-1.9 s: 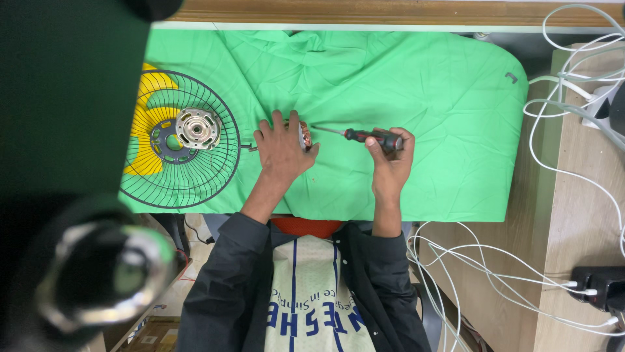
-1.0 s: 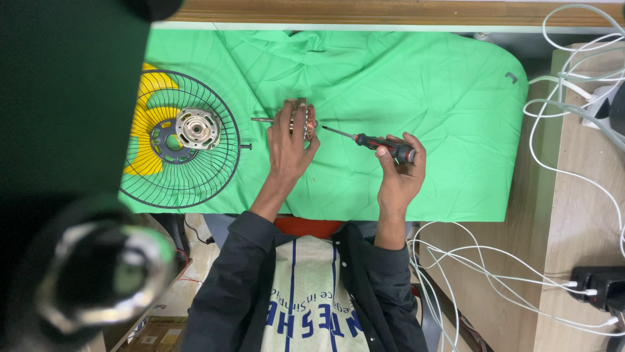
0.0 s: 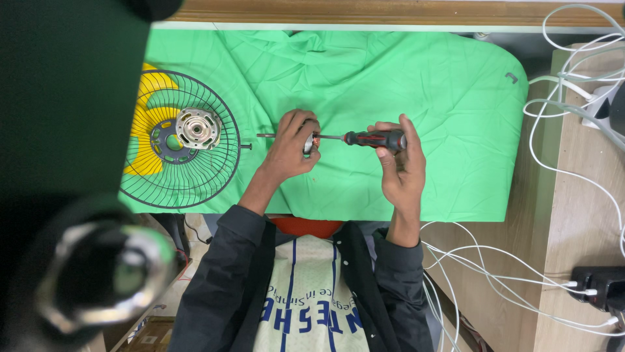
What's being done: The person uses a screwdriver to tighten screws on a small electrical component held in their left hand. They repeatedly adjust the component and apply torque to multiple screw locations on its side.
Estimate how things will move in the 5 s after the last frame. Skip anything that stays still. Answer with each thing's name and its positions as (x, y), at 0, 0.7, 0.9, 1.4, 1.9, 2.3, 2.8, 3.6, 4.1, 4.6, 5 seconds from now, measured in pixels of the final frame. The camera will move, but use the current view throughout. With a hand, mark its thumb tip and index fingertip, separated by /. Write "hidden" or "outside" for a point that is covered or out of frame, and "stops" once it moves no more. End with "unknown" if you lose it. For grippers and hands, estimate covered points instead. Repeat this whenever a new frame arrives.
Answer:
left hand: (314, 148)/(316, 135) (319, 138)/(312, 132) (322, 138)/(313, 132) (318, 137)/(312, 131) (318, 137)/(312, 131) (317, 137)/(311, 132) (317, 137)/(311, 131) (322, 138)/(313, 131) (319, 137)/(312, 133) (321, 138)/(314, 137) (322, 133)/(312, 134)
right hand: (379, 149)/(402, 117) (369, 134)/(399, 108) (372, 138)/(393, 110) (370, 126)/(405, 100) (365, 126)/(395, 105) (366, 139)/(383, 111) (368, 139)/(391, 106) (355, 137)/(386, 110) (362, 143)/(393, 108) (363, 142)/(372, 121) (365, 148)/(388, 115)

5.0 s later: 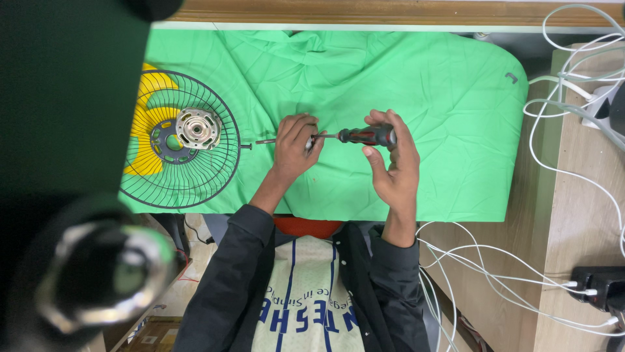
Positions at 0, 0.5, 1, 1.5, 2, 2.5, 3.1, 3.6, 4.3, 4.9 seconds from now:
right hand: (366, 149)/(389, 117) (361, 146)/(383, 111) (353, 141)/(384, 111) (355, 143)/(378, 114) (349, 142)/(371, 114) (357, 140)/(376, 117) (353, 144)/(383, 111) (353, 141)/(390, 107) (354, 149)/(373, 118) (346, 151)/(363, 122)

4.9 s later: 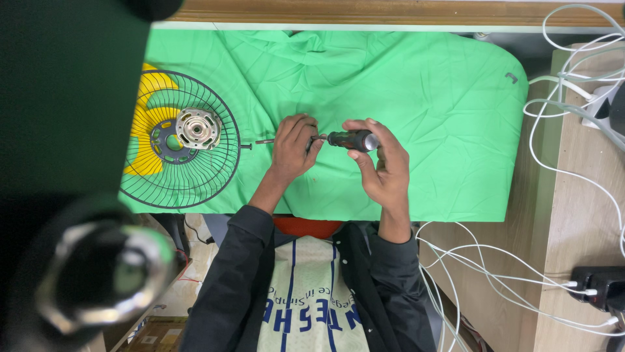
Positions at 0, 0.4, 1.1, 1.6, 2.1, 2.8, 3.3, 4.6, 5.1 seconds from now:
right hand: (346, 151)/(363, 122) (340, 143)/(373, 120) (350, 154)/(362, 120) (348, 145)/(373, 111) (354, 149)/(368, 117) (348, 139)/(366, 114) (356, 142)/(366, 116) (350, 144)/(370, 119) (353, 137)/(380, 103)

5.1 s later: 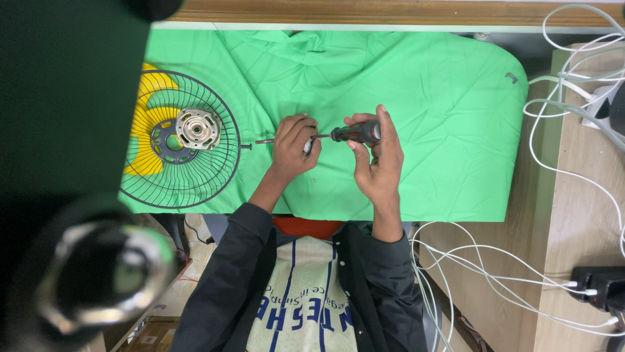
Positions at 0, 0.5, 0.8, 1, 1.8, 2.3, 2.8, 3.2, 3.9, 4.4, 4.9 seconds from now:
black and red screwdriver: (346, 133) (345, 129) (350, 126) (345, 129) (345, 130) (354, 130) (347, 124) (354, 121) (346, 119) (340, 124) (345, 111)
right hand: (352, 138)/(379, 103) (350, 137)/(374, 101) (348, 129)/(384, 99) (351, 139)/(370, 106) (342, 138)/(370, 103) (355, 135)/(390, 106) (356, 133)/(374, 92) (355, 120)/(386, 92) (351, 128)/(371, 85) (346, 133)/(346, 100) (357, 115)/(372, 75)

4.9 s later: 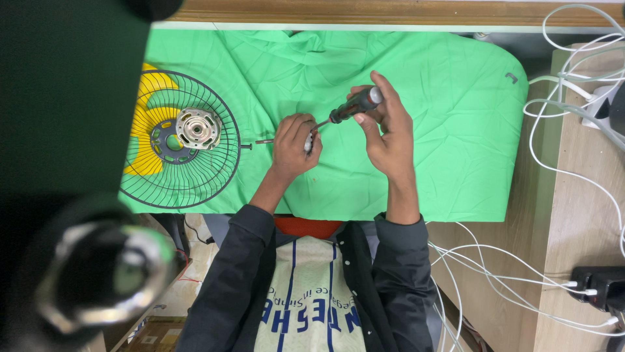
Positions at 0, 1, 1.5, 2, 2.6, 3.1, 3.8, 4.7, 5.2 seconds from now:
black and red screwdriver: (346, 110) (347, 115) (349, 120) (359, 138) (349, 139) (344, 134) (337, 130) (345, 131) (346, 130)
right hand: (358, 115)/(373, 74) (343, 114)/(377, 87) (343, 129)/(378, 88) (368, 146)/(400, 119) (345, 147)/(383, 115) (341, 141)/(367, 115) (327, 140)/(351, 103) (347, 138)/(367, 105) (348, 138)/(372, 106)

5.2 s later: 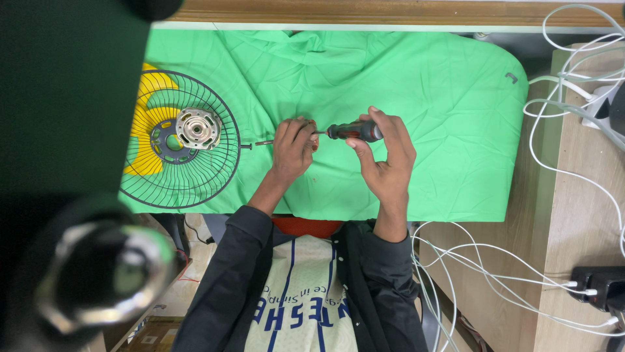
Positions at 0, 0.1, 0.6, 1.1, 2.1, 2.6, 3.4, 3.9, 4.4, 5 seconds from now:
right hand: (347, 139)/(371, 107) (348, 137)/(371, 106) (351, 131)/(371, 96) (337, 137)/(367, 112) (354, 145)/(359, 116) (346, 143)/(364, 108) (349, 149)/(376, 109) (339, 154)/(366, 112) (342, 157)/(370, 115) (345, 149)/(374, 112)

